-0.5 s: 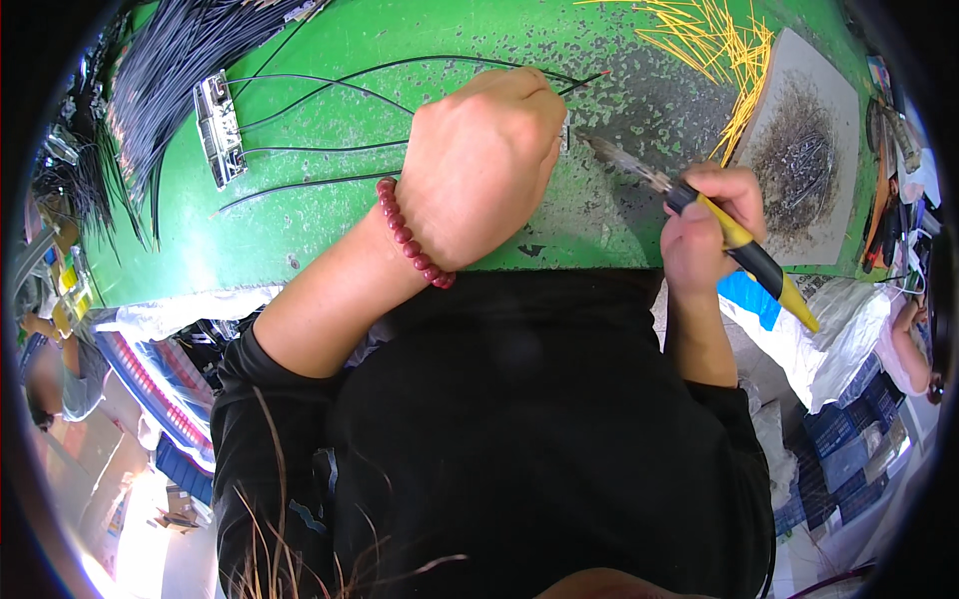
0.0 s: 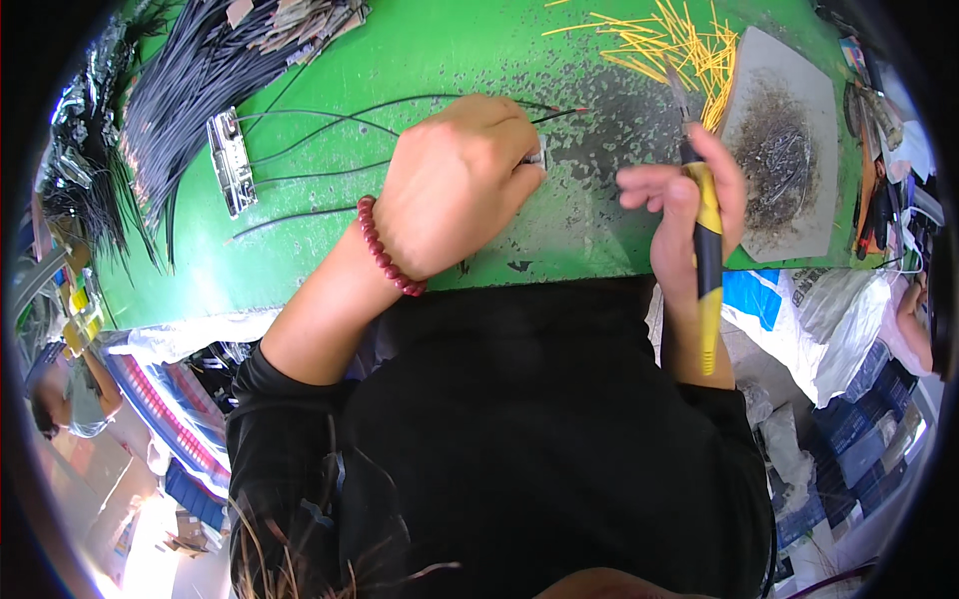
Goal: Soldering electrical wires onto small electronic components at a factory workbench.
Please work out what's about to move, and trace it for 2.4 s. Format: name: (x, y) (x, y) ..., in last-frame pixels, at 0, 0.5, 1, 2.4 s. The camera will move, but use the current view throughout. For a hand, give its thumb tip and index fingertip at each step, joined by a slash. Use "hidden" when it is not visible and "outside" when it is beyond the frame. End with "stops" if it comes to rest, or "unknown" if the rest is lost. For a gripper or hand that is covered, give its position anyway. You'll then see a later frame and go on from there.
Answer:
yellow and black soldering iron: (706, 217) (663, 172) (674, 217) (702, 244)
thin black wire: (385, 130) (382, 129) (382, 151) (388, 159)
left hand: (529, 164)/(524, 149) (542, 146)/(534, 132) (546, 170)/(540, 167) (531, 174)/(528, 177)
right hand: (673, 178)/(676, 130) (572, 120)/(612, 79) (590, 175)/(632, 138) (676, 225)/(658, 153)

